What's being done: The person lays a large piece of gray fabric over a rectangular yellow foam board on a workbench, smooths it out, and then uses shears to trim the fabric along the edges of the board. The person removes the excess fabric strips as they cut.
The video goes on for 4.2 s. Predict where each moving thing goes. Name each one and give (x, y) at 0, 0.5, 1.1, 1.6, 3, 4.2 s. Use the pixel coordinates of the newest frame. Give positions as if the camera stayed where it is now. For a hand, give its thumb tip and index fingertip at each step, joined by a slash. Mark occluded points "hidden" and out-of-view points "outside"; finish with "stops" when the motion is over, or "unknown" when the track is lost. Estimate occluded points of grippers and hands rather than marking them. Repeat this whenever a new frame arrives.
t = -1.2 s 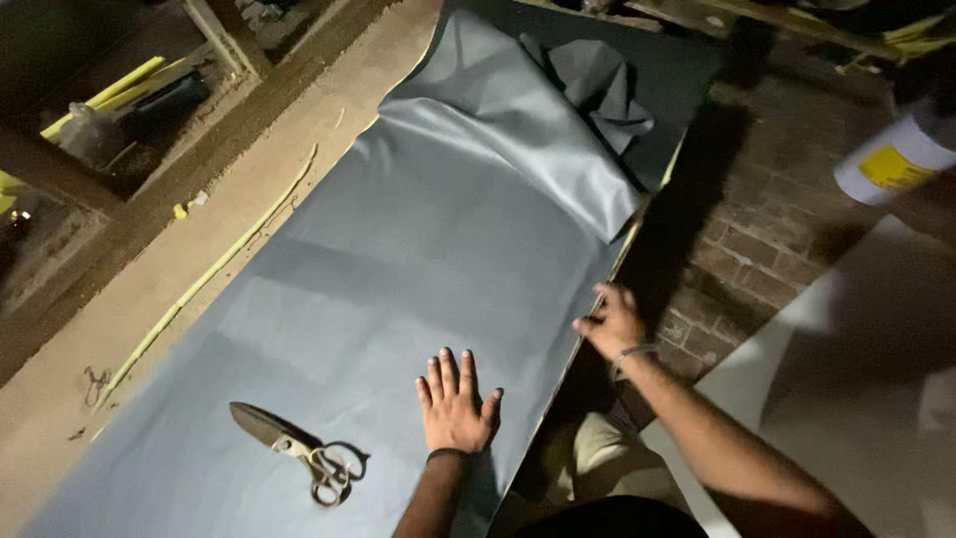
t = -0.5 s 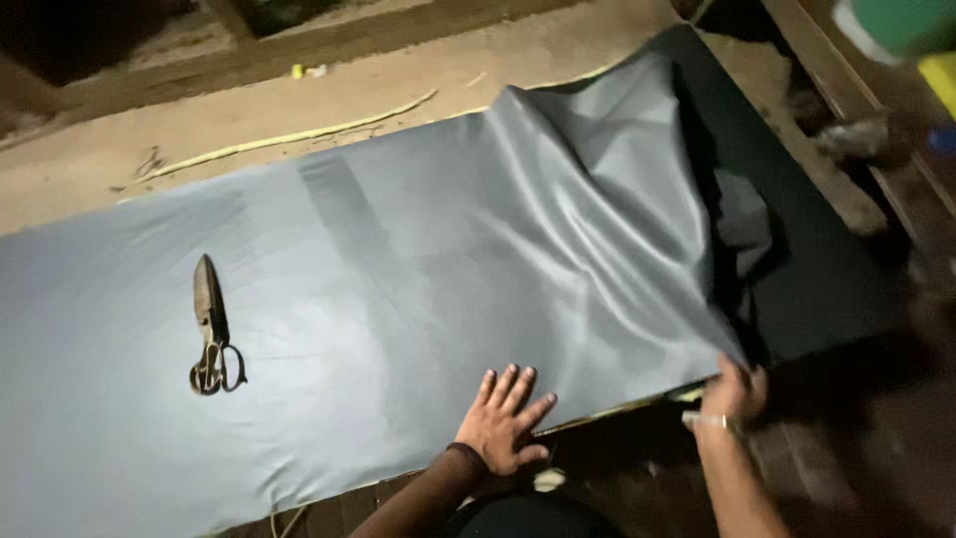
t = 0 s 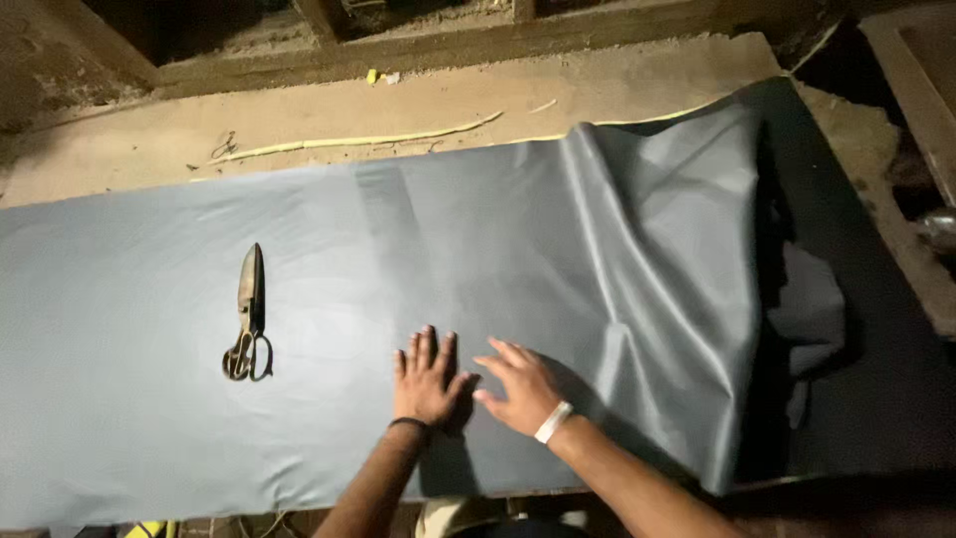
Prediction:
left hand: (470, 373)/(451, 331) (460, 206)/(442, 180) (455, 181)/(428, 157) (473, 338)/(441, 306) (370, 509)/(347, 500) outside
right hand: (480, 392)/(481, 355) (500, 212)/(516, 174) (520, 179)/(550, 149) (539, 307)/(561, 271) (407, 422)/(393, 365) (282, 357)/(318, 321)

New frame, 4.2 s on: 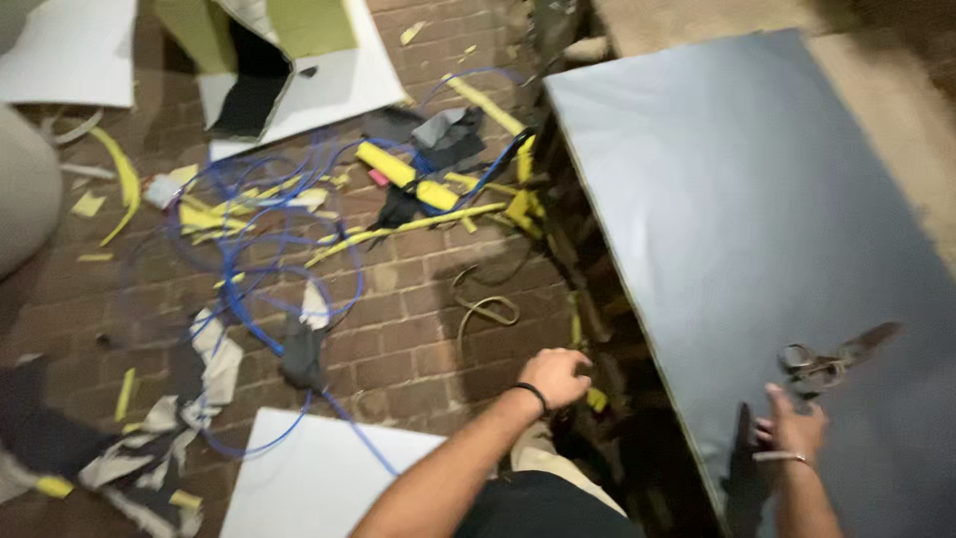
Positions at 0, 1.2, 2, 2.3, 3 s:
large gray fabric sheet: (792, 299) (792, 299) (792, 299) (762, 300) (873, 525)
large metal shears: (836, 360) (780, 341) (776, 337) (777, 339) (787, 459)
left hand: (589, 381)/(588, 364) (619, 135)/(626, 105) (596, 89)/(587, 62) (589, 83)/(582, 78) (747, 290)/(745, 286)
right hand: (771, 384)/(809, 402) (718, 337)/(746, 357) (717, 327)/(745, 356) (717, 330)/(745, 354) (723, 460)/(744, 465)

